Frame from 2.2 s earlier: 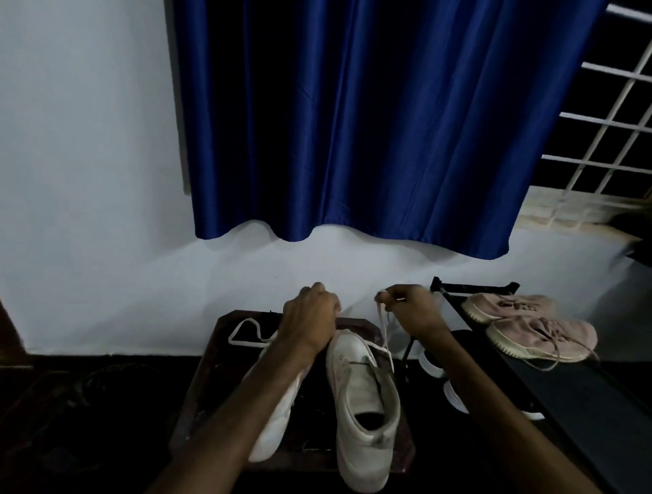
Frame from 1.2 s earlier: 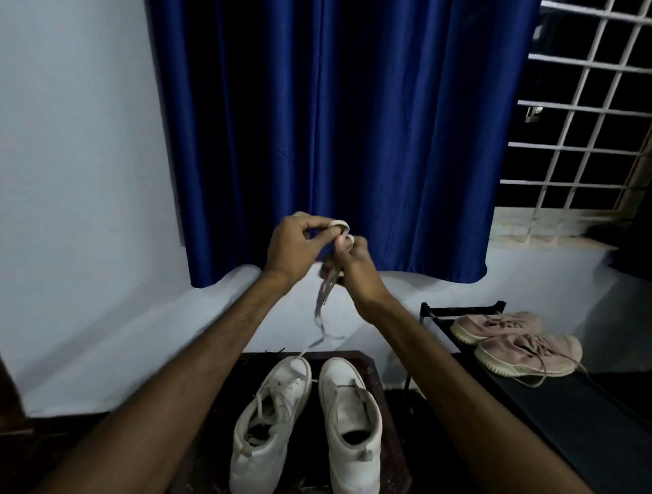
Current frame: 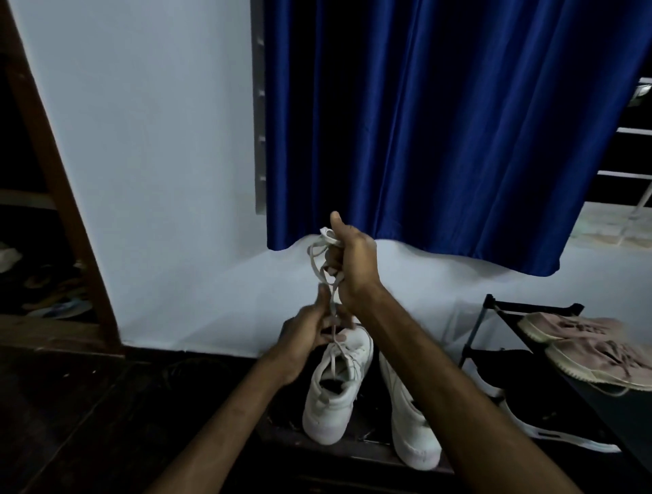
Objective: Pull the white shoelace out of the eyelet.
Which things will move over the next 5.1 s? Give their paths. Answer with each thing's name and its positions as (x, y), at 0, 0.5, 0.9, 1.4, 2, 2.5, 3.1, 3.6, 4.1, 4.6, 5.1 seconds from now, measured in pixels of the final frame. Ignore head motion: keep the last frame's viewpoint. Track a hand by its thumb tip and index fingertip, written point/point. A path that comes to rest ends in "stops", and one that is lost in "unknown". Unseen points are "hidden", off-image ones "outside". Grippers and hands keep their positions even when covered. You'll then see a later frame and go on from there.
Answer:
white sneaker: (410, 418) (410, 418) (410, 418) (410, 418) (403, 385) (404, 384) (422, 384) stops
white sneaker: (338, 385) (338, 385) (338, 385) (338, 385) (338, 385) (338, 385) (358, 395) (366, 401) (364, 397) (364, 398) (368, 404)
white shoelace: (324, 260) (262, 328) (262, 338) (262, 349) (296, 424) (295, 423) (300, 421) (298, 397) stops
white shoelace: (344, 359) (344, 359) (344, 359) (344, 359) (344, 359) (344, 359) (344, 359) (385, 374) (356, 367) (373, 371) (381, 373)
left hand: (331, 280)/(358, 305) (251, 318)/(258, 321) (242, 335)/(260, 345) (247, 340)/(258, 345) (308, 379)/(300, 380) (304, 373)/(303, 358) (309, 374)/(309, 370) (379, 378)/(386, 374) (347, 328)/(348, 348) (324, 349)/(305, 360) (377, 369)/(374, 356)
right hand: (331, 215)/(340, 239) (273, 317)/(267, 327) (255, 366)/(254, 353) (279, 368)/(274, 371) (401, 358)/(413, 354) (391, 357)/(401, 333) (384, 422)/(379, 408) (389, 428)/(371, 413) (421, 393)/(377, 394) (446, 287)/(435, 288) (401, 344)/(391, 332)

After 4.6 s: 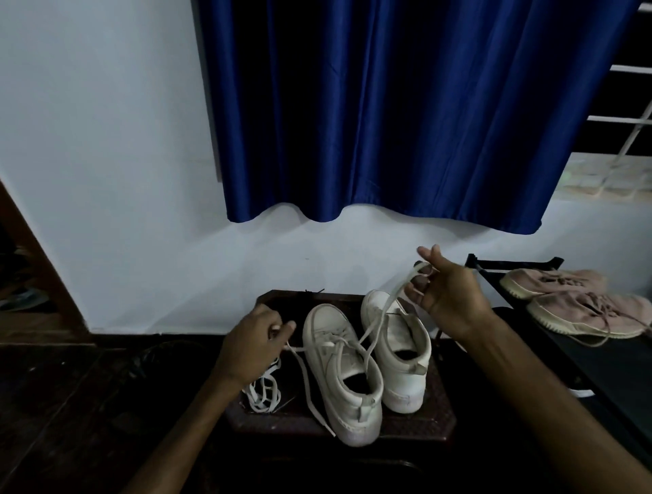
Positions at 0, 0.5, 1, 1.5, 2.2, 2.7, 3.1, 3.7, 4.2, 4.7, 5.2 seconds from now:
white sneaker: (343, 374) (347, 379) (337, 374) (336, 379) (346, 372) (349, 371) (346, 373) (340, 375) (330, 373) (333, 368) (329, 373)
white shoelace: (351, 344) (361, 345) (371, 333) (336, 337) (347, 330) (347, 330) (352, 337) (361, 339) (349, 336) (325, 317) (359, 341)
left hand: (298, 325)/(277, 339) (356, 343)/(352, 330) (341, 339)/(342, 335) (326, 330)/(324, 334) (343, 318)/(338, 321) (346, 321)/(348, 314) (337, 354)/(344, 332) (346, 335)/(344, 333) (349, 320)/(355, 307) (285, 280)/(282, 286) (348, 334)/(350, 327)
right hand: (427, 249)/(416, 251) (380, 314)/(370, 302) (392, 304)/(382, 303) (353, 338)/(335, 334) (359, 328)/(343, 324) (368, 326)/(342, 328) (353, 333)/(342, 325) (358, 336)/(345, 325) (351, 339)/(343, 330) (355, 343)/(349, 331) (355, 344)/(342, 330)

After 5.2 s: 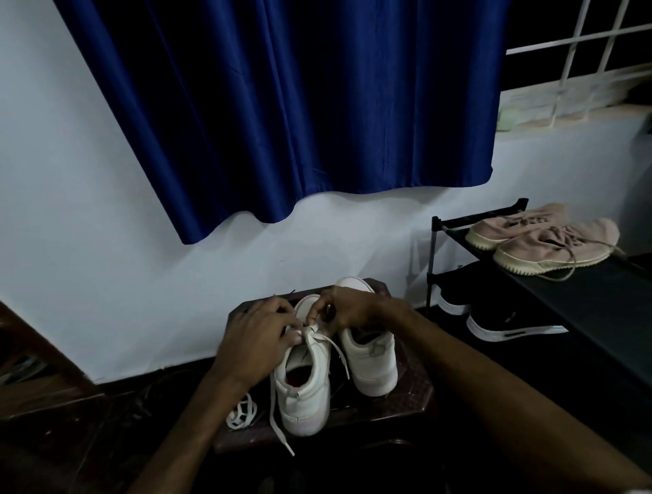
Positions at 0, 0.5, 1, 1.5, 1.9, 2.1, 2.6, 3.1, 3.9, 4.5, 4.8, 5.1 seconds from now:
white sneaker: (304, 372) (304, 368) (302, 370) (311, 359) (306, 363) (303, 363) (297, 363) (302, 361) (304, 362) (310, 359) (306, 358) (301, 356)
white shoelace: (314, 336) (253, 350) (284, 350) (293, 337) (289, 336) (294, 337) (291, 336) (282, 338) (286, 338) (285, 339) (282, 342) (287, 339)
left hand: (303, 332)/(306, 324) (195, 294)/(195, 298) (299, 354)/(284, 348) (308, 360)/(296, 359) (315, 359)/(298, 357) (315, 358)/(299, 357) (311, 363)/(299, 363) (314, 361)/(301, 370) (312, 361)/(302, 374) (319, 366)/(313, 367) stops
right hand: (322, 338)/(306, 327) (314, 341)/(307, 328) (302, 349)/(309, 330) (309, 340)/(313, 332) (305, 334)/(306, 335) (323, 340)/(326, 337) (322, 345)/(322, 323) (339, 357)/(339, 357) (366, 365)/(353, 369) (324, 353)/(327, 362) (320, 333)/(323, 334) (315, 350)/(318, 351)

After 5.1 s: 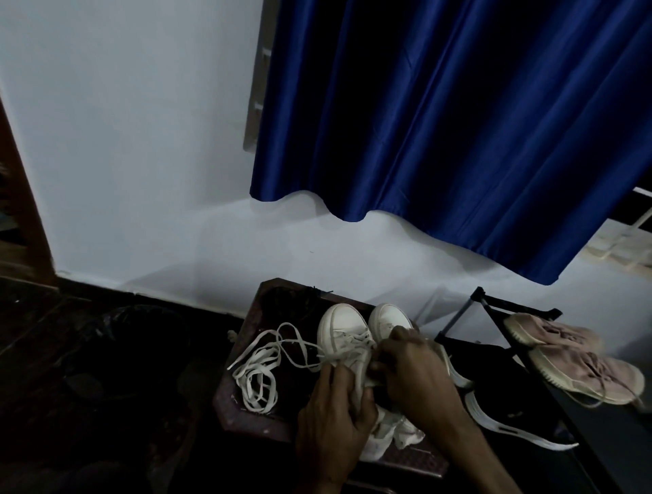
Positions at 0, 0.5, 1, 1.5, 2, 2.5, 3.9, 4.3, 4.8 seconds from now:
white sneaker: (354, 371) (361, 373) (351, 379) (348, 381) (343, 382) (338, 384) (348, 386) stops
white shoelace: (352, 348) (357, 344) (370, 334) (362, 358) (363, 349) (365, 359) (373, 350) (380, 352) (372, 344)
left hand: (373, 388)/(357, 386) (375, 389)/(360, 389) (343, 362)/(348, 349) (329, 357)/(361, 345) (351, 351)/(355, 335) (348, 337)/(349, 336) (362, 343)/(369, 341) (359, 344)/(365, 340) (364, 329)/(360, 329)
right hand: (374, 372)/(376, 375) (462, 334)/(459, 336) (408, 284)/(409, 291) (396, 307)/(394, 282) (378, 348)/(362, 335) (373, 350)/(352, 333) (378, 347)/(360, 333) (396, 359)/(377, 362) (389, 349)/(360, 335)

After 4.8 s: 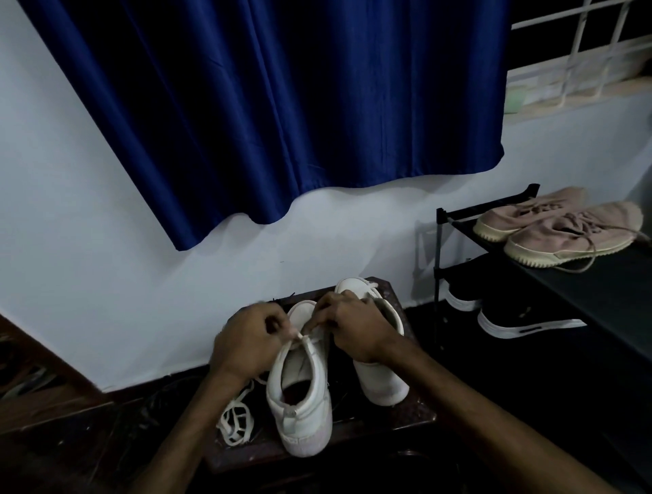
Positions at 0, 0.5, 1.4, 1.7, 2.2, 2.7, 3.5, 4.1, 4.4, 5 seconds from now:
white sneaker: (301, 382) (301, 381) (300, 380) (301, 382) (300, 380) (314, 386) (303, 385) (300, 387) (304, 387) (307, 386)
white shoelace: (298, 337) (291, 337) (285, 338) (306, 336) (262, 353) (284, 355) (280, 358) (288, 356) stops
left hand: (295, 325)/(288, 327) (291, 331)/(297, 320) (283, 323)/(289, 315) (299, 327)/(301, 324) (241, 317)/(242, 320) (307, 377)/(295, 377) (335, 414)/(316, 364) (330, 412)/(315, 370) stops
right hand: (332, 328)/(298, 330) (335, 329)/(299, 330) (329, 325)/(299, 332) (333, 328)/(300, 330) (329, 326)/(297, 329) (306, 344)/(305, 341) (318, 351)/(309, 352) (310, 341)/(310, 344) (320, 319)/(320, 329) (317, 347)/(315, 350)

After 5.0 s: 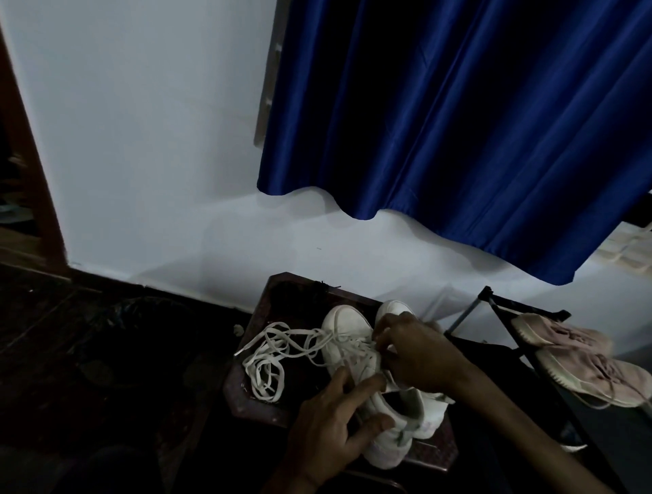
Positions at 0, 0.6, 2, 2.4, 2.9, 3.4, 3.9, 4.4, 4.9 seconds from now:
white shoelace: (354, 348) (361, 351) (370, 348) (361, 352) (416, 284) (310, 320) (363, 344) (373, 354) (364, 337)
left hand: (393, 418)/(387, 374) (393, 418)/(386, 376) (393, 417)/(385, 377) (392, 418)/(387, 378) (392, 419)/(387, 376) (394, 418)/(391, 377) (394, 393)/(397, 364) (364, 343)/(380, 339) (355, 316)/(356, 322)
right hand: (383, 354)/(373, 355) (384, 346)/(368, 338) (419, 321)/(419, 319) (382, 353)/(374, 351) (434, 209)/(427, 215) (303, 273)/(298, 265) (399, 396)/(386, 405) (379, 369)/(383, 361) (394, 383)/(394, 368)

